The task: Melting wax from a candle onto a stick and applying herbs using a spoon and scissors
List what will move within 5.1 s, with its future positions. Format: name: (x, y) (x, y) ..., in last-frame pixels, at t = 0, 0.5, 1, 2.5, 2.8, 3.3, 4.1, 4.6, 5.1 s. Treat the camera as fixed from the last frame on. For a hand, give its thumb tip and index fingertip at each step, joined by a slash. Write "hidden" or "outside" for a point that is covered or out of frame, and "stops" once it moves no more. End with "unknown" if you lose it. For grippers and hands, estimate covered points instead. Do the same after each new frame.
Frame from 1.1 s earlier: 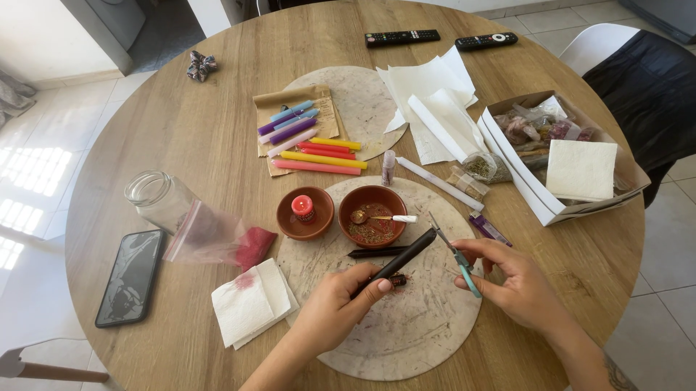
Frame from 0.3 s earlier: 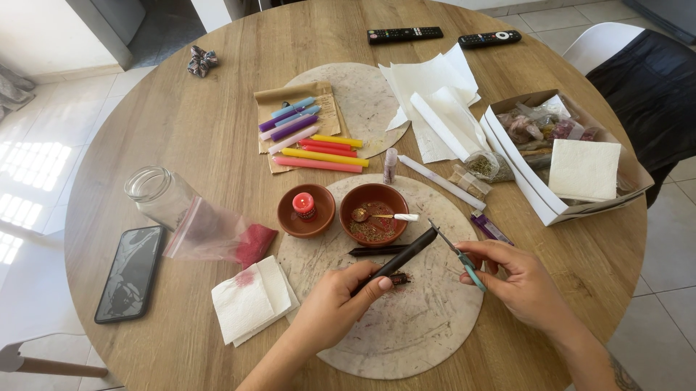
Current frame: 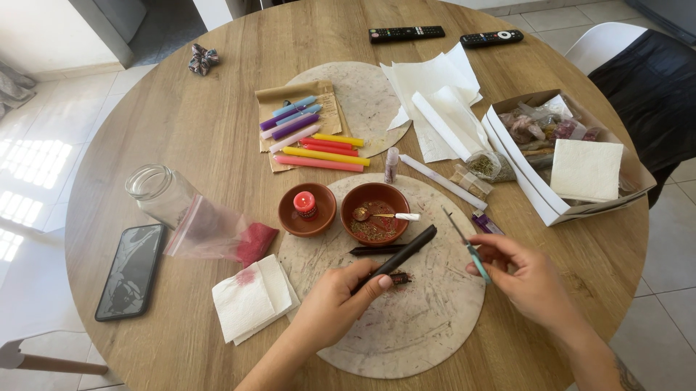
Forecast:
black candle: (396, 261) (361, 253) (433, 261) (417, 256) stops
small gold spoon with white handle: (385, 215) (385, 215) (385, 215) (399, 225) (393, 206) (395, 215) (371, 257) (364, 258) (364, 257)
herb-coated black candle: (396, 279) (396, 279) (396, 279) (379, 279) stops
left hand: (387, 278)/(372, 293) (368, 267)/(380, 262) (390, 291)/(387, 252) (339, 279)/(331, 273) (339, 279)/(332, 273) (341, 281)/(332, 273) (336, 277)/(330, 273) stops
right hand: (474, 270)/(468, 241) (495, 261)/(482, 263) (455, 288)/(447, 262) (422, 220)/(406, 218) (405, 216)/(398, 204) (405, 217)/(401, 211) (389, 260)/(371, 237) (386, 260)/(361, 246) (388, 260)/(363, 248)

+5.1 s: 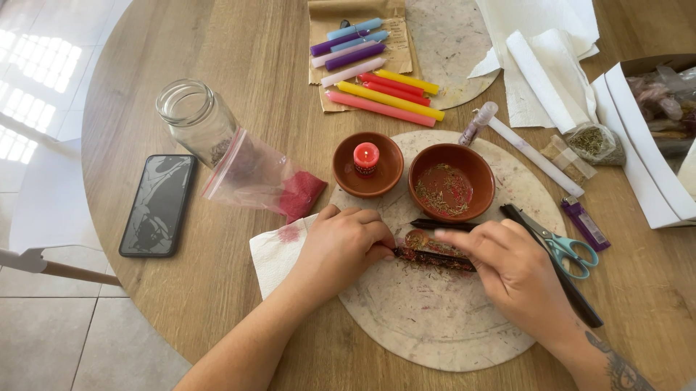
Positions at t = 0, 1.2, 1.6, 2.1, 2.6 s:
small gold spoon with white handle: (442, 241) (457, 250) (457, 248) (476, 247) (474, 253)
right hand: (470, 249)/(442, 230) (494, 257)/(461, 235) (489, 256)/(461, 235) (504, 256)/(480, 233) (511, 262)/(479, 244)

